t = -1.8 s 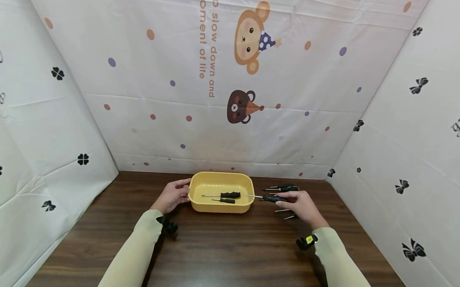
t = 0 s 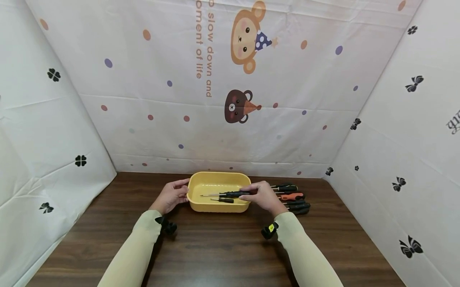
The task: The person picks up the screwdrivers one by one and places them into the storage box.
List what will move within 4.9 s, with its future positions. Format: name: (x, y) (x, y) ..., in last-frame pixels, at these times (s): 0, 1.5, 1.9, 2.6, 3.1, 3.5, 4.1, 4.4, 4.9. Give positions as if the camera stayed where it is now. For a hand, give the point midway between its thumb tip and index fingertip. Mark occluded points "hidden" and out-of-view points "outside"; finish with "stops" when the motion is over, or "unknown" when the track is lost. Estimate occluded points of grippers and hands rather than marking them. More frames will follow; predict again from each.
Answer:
right hand: (241, 196) (231, 203) (231, 204) (233, 204) (233, 203) (233, 202) (241, 193) (253, 193) (271, 200)

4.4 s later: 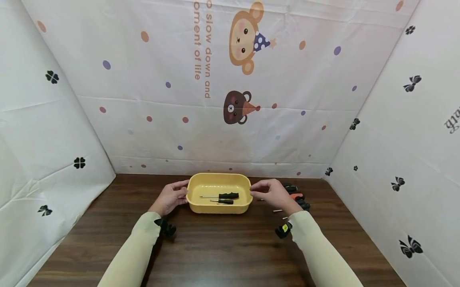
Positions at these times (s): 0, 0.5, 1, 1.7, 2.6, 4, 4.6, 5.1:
small black screwdriver: (295, 214) (295, 214) (295, 214) (295, 214) (295, 212) (288, 208) (267, 195) (253, 190)
right hand: (252, 193) (270, 200) (283, 210) (298, 211) (303, 215) (297, 213) (279, 200) (263, 194)

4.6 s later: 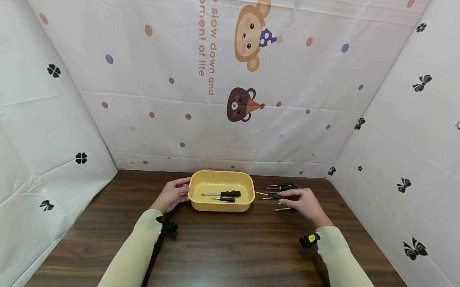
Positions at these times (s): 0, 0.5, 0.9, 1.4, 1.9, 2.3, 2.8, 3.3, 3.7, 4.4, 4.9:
small black screwdriver: (274, 196) (259, 191) (251, 190) (240, 190) (233, 192) (229, 194) (227, 194) stops
right hand: (281, 200) (266, 194) (258, 193) (246, 192) (238, 194) (233, 195) (230, 196) (231, 198) stops

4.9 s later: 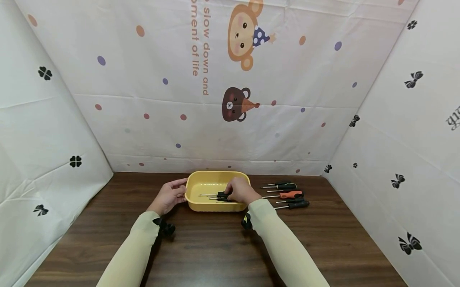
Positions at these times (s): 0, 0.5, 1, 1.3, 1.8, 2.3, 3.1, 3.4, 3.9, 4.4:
right hand: (227, 199) (228, 199) (228, 198) (229, 197) (234, 192) (244, 190) (272, 196) (283, 200) (293, 201) (300, 202)

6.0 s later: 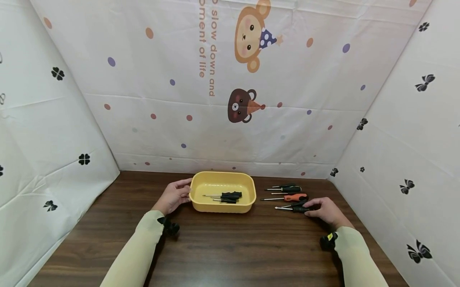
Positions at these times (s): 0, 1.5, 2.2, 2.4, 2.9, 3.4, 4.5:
dark green-black screwdriver: (298, 209) (286, 198) (272, 189) (264, 188) (250, 187) (242, 185) (230, 186)
right hand: (307, 213) (299, 202) (284, 191) (276, 190) (259, 189) (250, 187) (235, 188)

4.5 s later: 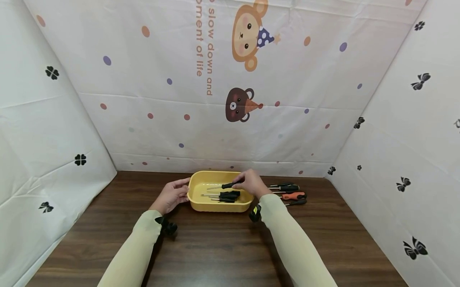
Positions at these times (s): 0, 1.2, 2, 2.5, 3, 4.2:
right hand: (233, 187) (232, 190) (234, 191) (238, 189) (231, 186) (250, 186)

